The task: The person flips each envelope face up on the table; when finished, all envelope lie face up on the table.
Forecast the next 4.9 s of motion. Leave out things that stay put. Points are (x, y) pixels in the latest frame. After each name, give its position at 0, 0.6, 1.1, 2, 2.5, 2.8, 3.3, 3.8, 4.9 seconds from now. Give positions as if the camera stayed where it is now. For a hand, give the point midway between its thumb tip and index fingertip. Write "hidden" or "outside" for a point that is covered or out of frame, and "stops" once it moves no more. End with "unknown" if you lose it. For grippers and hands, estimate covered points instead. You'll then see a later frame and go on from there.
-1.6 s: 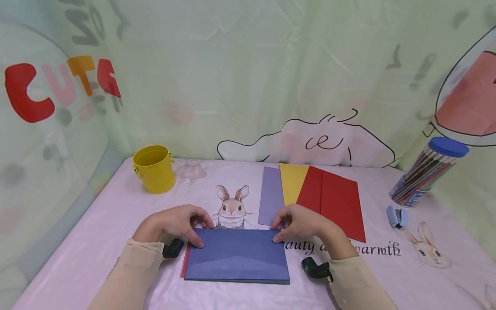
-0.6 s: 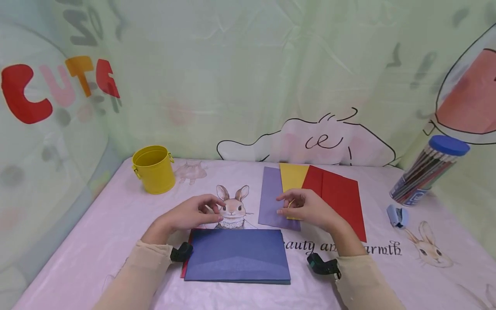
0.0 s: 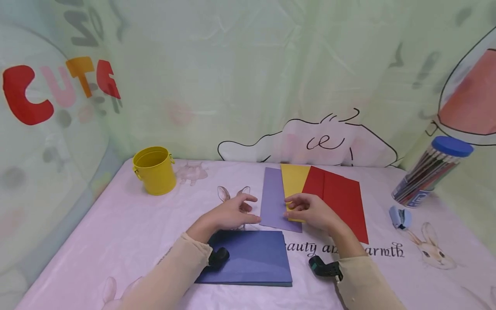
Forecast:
purple envelope: (274, 198) (275, 199) (276, 197) (252, 186) (255, 209) (255, 213) (257, 213) (255, 214) (254, 216)
left hand: (270, 210) (284, 206) (282, 203) (251, 190) (245, 208) (247, 211) (243, 208) (242, 210) (243, 220)
right hand: (296, 208) (296, 208) (297, 209) (297, 207) (303, 189) (299, 201) stops

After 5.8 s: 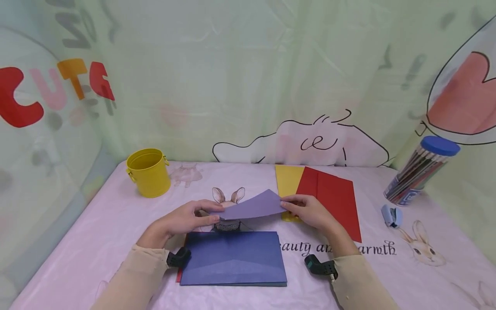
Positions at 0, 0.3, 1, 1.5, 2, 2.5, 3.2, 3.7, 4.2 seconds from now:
purple envelope: (250, 208) (246, 195) (243, 205) (241, 229) (241, 246) (235, 254) stops
left hand: (232, 215) (223, 204) (221, 190) (217, 211) (216, 230) (215, 235) stops
right hand: (293, 201) (293, 198) (293, 196) (291, 215) (289, 229) (283, 238) stops

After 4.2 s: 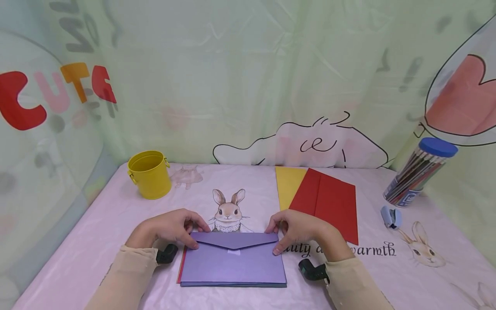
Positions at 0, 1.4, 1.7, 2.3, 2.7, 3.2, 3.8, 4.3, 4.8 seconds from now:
yellow envelope: (288, 189) (288, 189) (288, 189) (288, 189) (289, 189) (287, 191) (267, 177) (260, 197) (257, 205)
left hand: (214, 240) (242, 226) (260, 223) (294, 205) (303, 202) (302, 210) (267, 186) (242, 195) (237, 198)
right hand: (281, 242) (306, 206) (308, 208) (309, 207) (310, 207) (311, 205) (310, 205) (312, 186) (298, 196)

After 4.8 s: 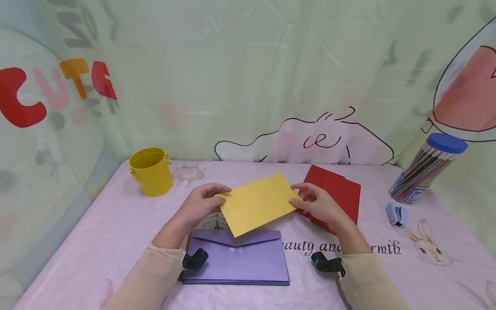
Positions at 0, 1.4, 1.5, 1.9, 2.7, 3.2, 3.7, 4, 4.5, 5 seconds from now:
yellow envelope: (260, 204) (256, 193) (255, 193) (254, 197) (245, 233) (239, 247) (237, 252) stops
left hand: (239, 196) (230, 182) (232, 183) (232, 188) (225, 221) (221, 231) (219, 235) (219, 237) (233, 220) (269, 209)
right hand: (302, 193) (302, 184) (302, 183) (298, 184) (292, 213) (288, 228) (285, 233) (285, 235) (300, 208) (337, 200)

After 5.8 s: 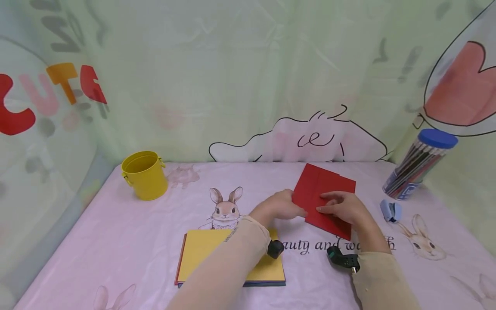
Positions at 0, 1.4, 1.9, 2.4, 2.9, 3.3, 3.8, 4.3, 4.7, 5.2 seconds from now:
red envelope: (309, 190) (267, 178) (258, 197) (256, 205) (256, 208) (257, 205) (258, 193) (254, 192) (252, 196) (246, 210)
left hand: (311, 206) (260, 181) (247, 198) (245, 210) (246, 214) (246, 212) (237, 206) (233, 184) (233, 190) (228, 197)
right hand: (332, 202) (324, 197) (304, 183) (300, 193) (300, 195) (299, 195) (300, 183) (301, 182) (296, 187) (293, 198)

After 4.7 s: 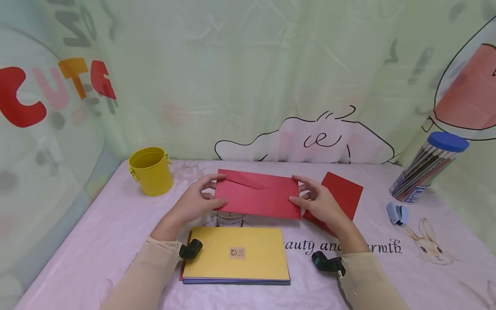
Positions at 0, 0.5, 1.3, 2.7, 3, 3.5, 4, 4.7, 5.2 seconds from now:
red envelope: (258, 195) (252, 208) (241, 245) (237, 252) stops
red envelope: (336, 202) (336, 202) (336, 202) (336, 202) (333, 204) (331, 205) (327, 203) (294, 193) (286, 195)
left hand: (239, 188) (233, 195) (227, 228) (229, 237) stops
right hand: (302, 187) (298, 198) (292, 228) (329, 201) (344, 204) (338, 206) (332, 205) (303, 205) (303, 202)

